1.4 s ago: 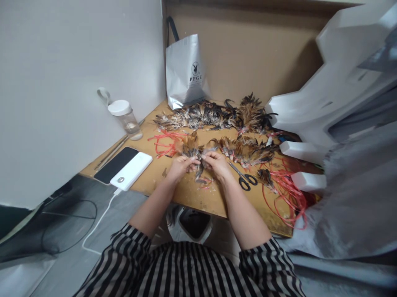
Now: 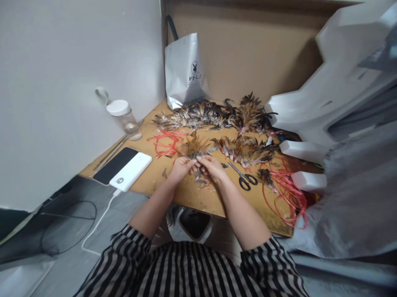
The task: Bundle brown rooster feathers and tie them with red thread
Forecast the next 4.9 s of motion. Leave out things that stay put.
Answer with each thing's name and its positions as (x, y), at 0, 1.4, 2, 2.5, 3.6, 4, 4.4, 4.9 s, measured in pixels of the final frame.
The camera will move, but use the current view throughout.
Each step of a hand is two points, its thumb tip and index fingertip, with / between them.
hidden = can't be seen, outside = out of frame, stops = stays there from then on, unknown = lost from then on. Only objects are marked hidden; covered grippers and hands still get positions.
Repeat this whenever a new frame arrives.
brown rooster feather bundle: (195, 149) (197, 152) (197, 153) (201, 153) (190, 146) (188, 147) (184, 146) (185, 146)
left hand: (198, 160)/(199, 165) (201, 164)/(202, 167) (201, 167)/(200, 173) (199, 167)/(199, 169) (194, 160)/(198, 159) (193, 158)/(196, 158) (188, 155)/(190, 153) (189, 155)/(191, 154)
right hand: (198, 157)/(200, 164) (199, 161)/(201, 163) (195, 166)/(198, 166) (196, 162)/(201, 165) (195, 163)/(196, 159) (197, 161)/(198, 158) (204, 163)/(204, 166) (210, 167)/(209, 169)

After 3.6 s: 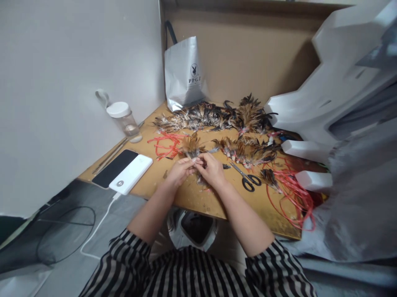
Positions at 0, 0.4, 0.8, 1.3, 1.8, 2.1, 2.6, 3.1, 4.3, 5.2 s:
left hand: (196, 160)/(200, 160) (194, 159)/(198, 158) (189, 155)/(192, 154) (190, 156)/(193, 155) (193, 159)/(197, 158) (198, 163)/(201, 162) (197, 161)/(200, 161) (200, 163)/(203, 163) (201, 164)/(201, 168) (191, 156)/(191, 156)
right hand: (197, 164)/(198, 160) (199, 162)/(200, 159) (206, 164)/(206, 166) (212, 168)/(211, 170) (212, 154)/(215, 155) (213, 153)/(216, 153) (212, 152)/(212, 154) (204, 159)/(205, 161) (203, 159)/(206, 163) (202, 167)/(205, 169)

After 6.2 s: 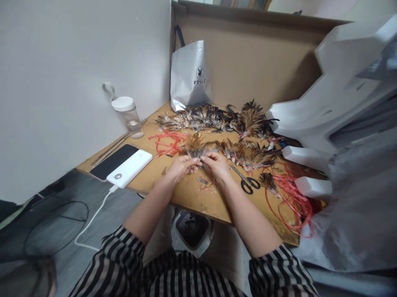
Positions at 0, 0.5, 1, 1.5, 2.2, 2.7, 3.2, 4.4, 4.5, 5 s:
brown rooster feather bundle: (195, 147) (197, 148) (201, 151) (205, 153) (161, 134) (149, 136) (152, 139) (192, 136) (198, 135) (197, 142)
piece of red thread: hidden hidden hidden hidden hidden hidden (170, 140) (202, 154) (203, 155) (200, 160)
left hand: (199, 160)/(199, 162) (200, 161)/(200, 165) (202, 163)/(201, 167) (200, 164)/(200, 171) (171, 145)/(174, 148) (160, 146)/(164, 147) (164, 146)/(166, 148) (198, 149)/(200, 150) (202, 150)/(203, 151) (201, 155)/(202, 155)
right hand: (202, 157)/(205, 159) (201, 159)/(204, 159) (202, 161)/(204, 163) (199, 161)/(201, 164) (200, 160)/(200, 159) (184, 150)/(184, 152) (176, 140)/(177, 143) (204, 153)/(205, 150) stops

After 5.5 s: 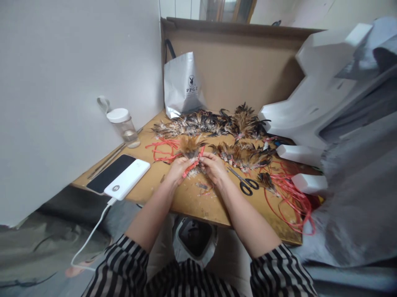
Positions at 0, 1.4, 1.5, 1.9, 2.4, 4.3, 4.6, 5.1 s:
right hand: (200, 159)/(200, 156) (196, 161)/(198, 161) (195, 161)/(196, 163) (195, 162)/(196, 163) (195, 162)/(196, 165) (199, 160)/(202, 161) stops

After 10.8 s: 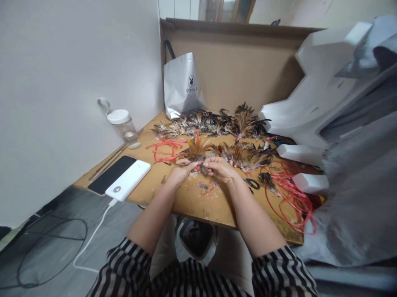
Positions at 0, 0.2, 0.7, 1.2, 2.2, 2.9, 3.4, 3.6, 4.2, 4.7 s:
brown rooster feather bundle: (197, 151) (192, 151) (162, 157) (166, 158) (206, 152) (206, 151) (199, 151) (200, 151) (202, 155) (203, 156)
piece of red thread: (198, 167) (195, 165) (165, 173) (167, 173) hidden hidden hidden hidden (207, 169) (204, 169)
left hand: (197, 163)/(196, 165) (195, 162)/(194, 163) (168, 168)/(166, 168) (171, 168)/(169, 170) (201, 167)/(202, 170) (202, 165)/(202, 169) (203, 162)/(204, 165) (204, 164)/(205, 167) (203, 166)/(205, 168) (203, 168)/(204, 168)
right hand: (205, 164)/(206, 166) (214, 156)/(215, 156) (239, 146)/(240, 147) (213, 156)/(216, 157) (203, 164)/(201, 164) (201, 162)/(201, 163) (206, 159)/(207, 160) (205, 159)/(206, 161) (215, 151)/(217, 159) (217, 150)/(218, 158)

